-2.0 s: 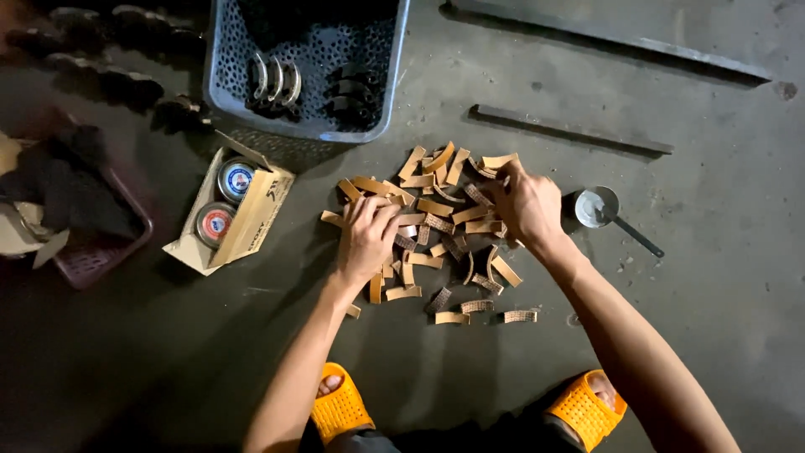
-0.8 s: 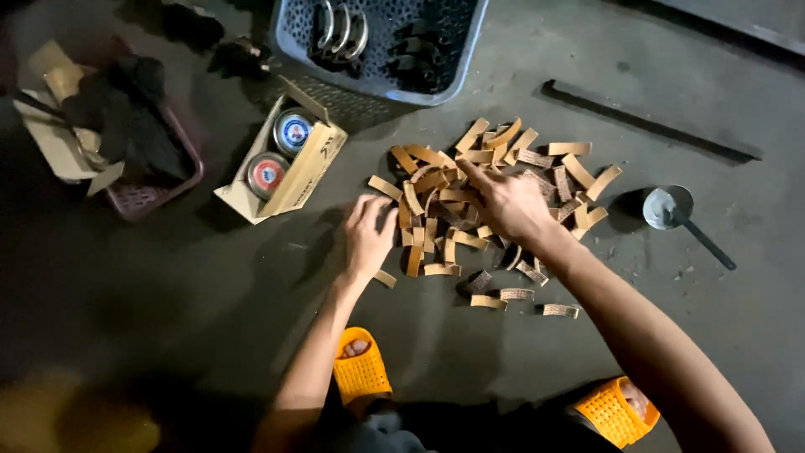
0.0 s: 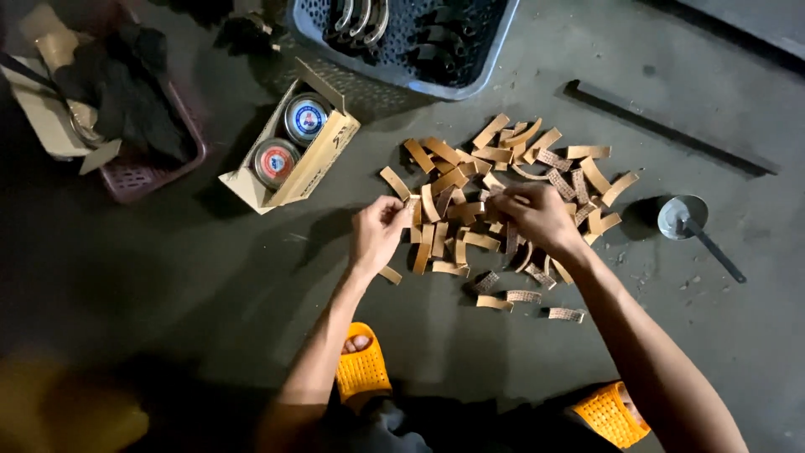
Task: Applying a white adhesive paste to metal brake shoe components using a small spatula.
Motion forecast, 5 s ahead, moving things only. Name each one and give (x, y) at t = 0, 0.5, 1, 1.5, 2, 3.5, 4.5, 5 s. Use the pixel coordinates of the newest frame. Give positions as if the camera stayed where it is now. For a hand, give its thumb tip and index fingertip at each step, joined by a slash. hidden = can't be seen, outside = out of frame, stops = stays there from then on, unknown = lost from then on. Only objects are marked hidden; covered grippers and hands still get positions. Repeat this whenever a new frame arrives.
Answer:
tan curved brake lining: (566, 315) (566, 315) (566, 315) (566, 315) (566, 315) (566, 315) (552, 306) (648, 320)
pile of tan brake linings: (501, 204) (501, 204) (508, 204) (502, 204) (507, 202) (507, 200) (466, 199) (469, 196)
left hand: (409, 213)/(406, 213) (424, 202)/(409, 192) (415, 211)/(405, 193) (432, 211)/(420, 196) (425, 200)/(425, 198) (447, 191)/(438, 180) (436, 273)/(412, 248) (478, 281)/(462, 242)
right hand: (494, 207)/(494, 205) (560, 177)/(572, 167) (522, 214)/(525, 212) (537, 208)/(535, 212) (535, 211)/(535, 212) (578, 207)/(575, 213) (567, 328)/(562, 327) (679, 321)/(691, 301)

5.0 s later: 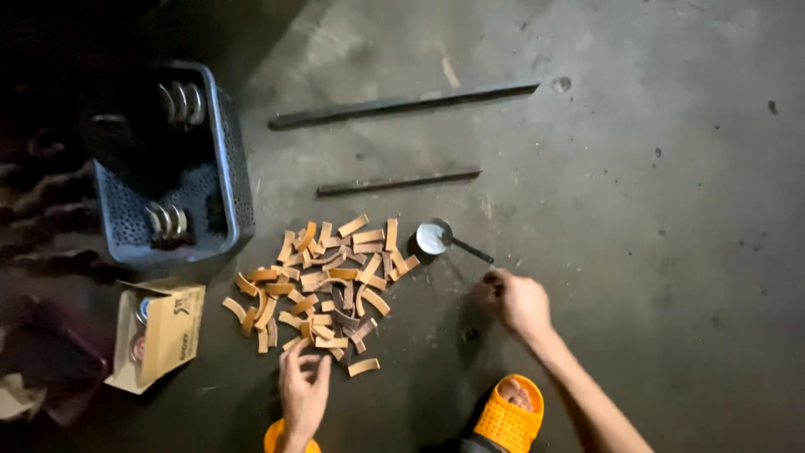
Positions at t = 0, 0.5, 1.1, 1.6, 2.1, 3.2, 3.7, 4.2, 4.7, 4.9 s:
small metal spatula: (468, 248) (468, 248) (453, 240) (444, 218) (434, 233) (436, 245) (435, 247) (437, 243) (416, 248) (407, 259)
curved metal brake shoe: hidden hidden hidden hidden hidden hidden (131, 218) (264, 229) (377, 229) (374, 235)
tan curved brake lining: (457, 314) (525, 277) stops
left hand: (329, 361)/(305, 339) (398, 253)/(381, 209) (409, 274)/(390, 222) (433, 241)/(415, 187) (431, 243)/(411, 191) (221, 229)/(221, 227) (128, 223)/(133, 229) (280, 255)/(285, 248) (383, 261)/(382, 256) (385, 271)/(387, 267)
right hand: (485, 300)/(488, 278) (457, 267)/(456, 219) (462, 266)/(468, 224) (455, 231)/(456, 229) (459, 250)/(448, 240) (445, 263)/(452, 259) (445, 257)/(442, 256) (445, 250)/(437, 254) (438, 255)/(437, 267) (430, 263)/(433, 276)

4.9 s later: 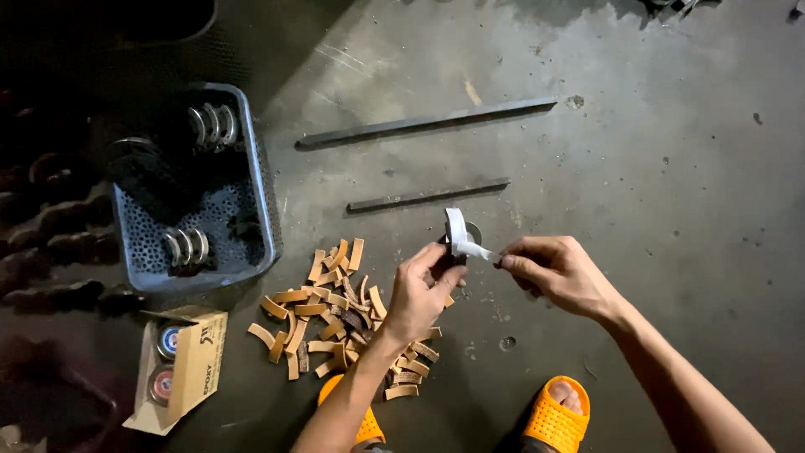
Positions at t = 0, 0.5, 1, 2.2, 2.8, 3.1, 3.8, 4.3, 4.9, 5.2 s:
small metal spatula: (488, 255) (478, 267) (497, 272) (493, 286) (515, 269) (553, 231) (597, 214) (608, 172) (614, 180) (583, 196)
curved metal brake shoe: (455, 234) (460, 249) (448, 251) (461, 257) (479, 295) (471, 256) (512, 72) (529, 63) (529, 63) hidden
tan curved brake lining: hidden hidden hidden hidden hidden hidden (550, 252) (550, 252) (541, 218) (561, 174)
left hand: (467, 268)/(468, 264) (473, 289)/(473, 286) (463, 288)/(465, 286) (473, 307)/(471, 298) (470, 333)/(477, 313) (470, 294)/(477, 279) (512, 103)/(502, 100) (529, 209)/(538, 215) (523, 237)/(524, 232) (540, 201)/(533, 180)
right hand: (506, 260)/(507, 274) (492, 276)/(489, 268) (516, 277)/(512, 270) (514, 294)/(516, 295) (534, 279)/(532, 291) (559, 252)/(547, 247) (596, 238)/(595, 225) (610, 193)/(610, 182) (616, 203)/(612, 196) (596, 215)/(579, 220)

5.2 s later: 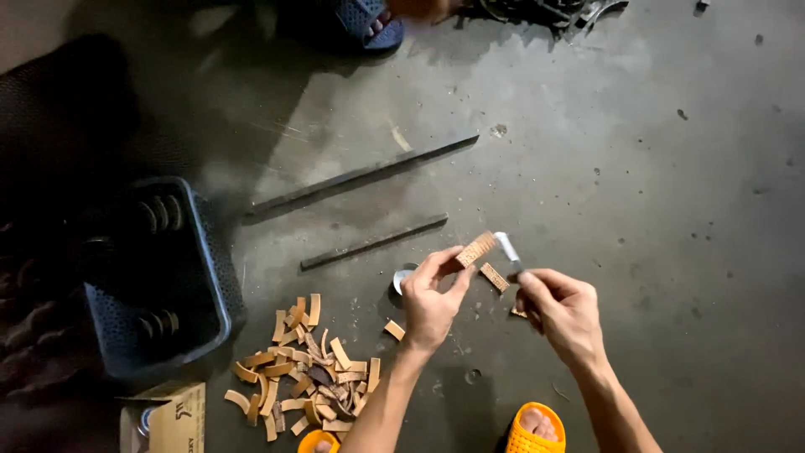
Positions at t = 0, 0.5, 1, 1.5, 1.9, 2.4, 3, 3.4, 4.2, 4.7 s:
small metal spatula: (513, 257) (497, 270) (506, 259) (509, 249) (520, 224) (520, 227) (510, 258) (502, 258) (540, 265) (539, 267)
tan curved brake lining: (475, 249) (480, 257) (484, 261) (484, 295) (495, 269) (498, 273) (475, 256) (479, 263) (390, 90) hidden
tan curved brake lining: (494, 278) (494, 278) (494, 278) (494, 278) (494, 278) (494, 278) (494, 278) (494, 278) (494, 278) (490, 262)
left hand: (472, 268)/(462, 249) (479, 280)/(464, 272) (483, 283)/(470, 272) (474, 278)/(479, 254) (491, 293)/(469, 260) (490, 292)/(480, 273) (472, 281)/(458, 272) (476, 286)/(464, 278) (383, 117)/(370, 99) (469, 275)/(471, 267)
right hand: (527, 276)/(514, 280) (512, 284)/(511, 299) (521, 273)/(513, 283) (513, 274)/(510, 265) (515, 256)/(519, 245) (518, 252)/(519, 245) (524, 279)/(518, 290) (519, 270)/(512, 284) (548, 284)/(540, 283) (543, 281)/(545, 276)

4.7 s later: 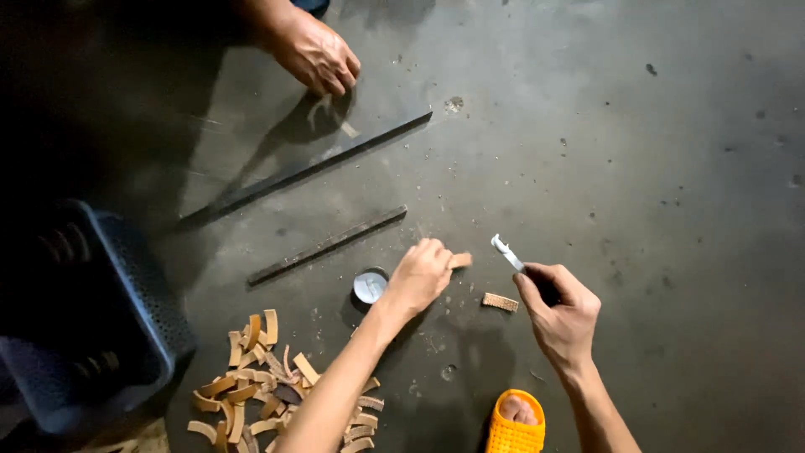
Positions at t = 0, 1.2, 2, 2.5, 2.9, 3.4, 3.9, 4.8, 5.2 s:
small metal spatula: (513, 259) (484, 275) (452, 256) (465, 232) (436, 285) (440, 281) (450, 286) (482, 277) (469, 274)
tan curved brake lining: (459, 260) (460, 274) (441, 292) (446, 268) (433, 262) (434, 257) (437, 263) (373, 87) (379, 85)
left hand: (445, 270)/(446, 261) (461, 303)/(443, 291) (434, 289)/(433, 255) (440, 298)/(425, 284) (428, 294)/(413, 285) (425, 291)/(407, 282) (426, 297)/(413, 296) (364, 95)/(358, 86) (349, 183)/(344, 146)
right hand: (518, 275)/(520, 269) (502, 290)/(494, 305) (453, 278)/(450, 264) (477, 261)/(472, 252) (449, 299)/(448, 292) (454, 294)/(459, 316) (468, 297)/(467, 313) (495, 292)/(488, 300) (480, 295)/(481, 287)

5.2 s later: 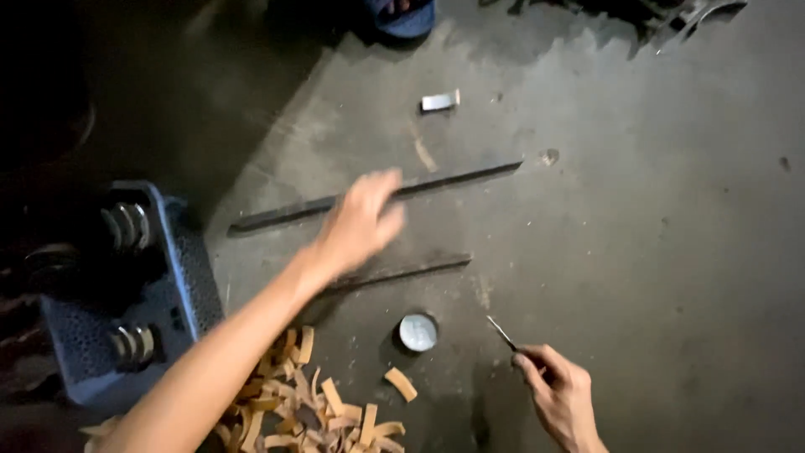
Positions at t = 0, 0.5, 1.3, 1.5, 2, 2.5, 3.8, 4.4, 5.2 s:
small metal spatula: (506, 337) (433, 336) (420, 341) (421, 352) (430, 359) (430, 363) (413, 356) (407, 362) (419, 356)
tan curved brake lining: (540, 390) (540, 390) hidden hidden hidden hidden (320, 374) (327, 407) (343, 430)
left hand: (395, 217)/(396, 176) (425, 348)/(400, 295) (442, 442)/(438, 436) (511, 404)/(507, 401) (516, 392)/(522, 386) (517, 406)/(524, 392) (355, 360)/(344, 350) (371, 376)/(356, 372) (363, 379)/(367, 357)
right hand: (516, 364)/(517, 355) (451, 343)/(458, 350) (437, 333)/(439, 333) (440, 346)/(441, 344) (447, 364)/(456, 359) (451, 369)/(460, 369) (428, 376)/(425, 379) (420, 378)/(418, 383) (422, 377)/(423, 374)

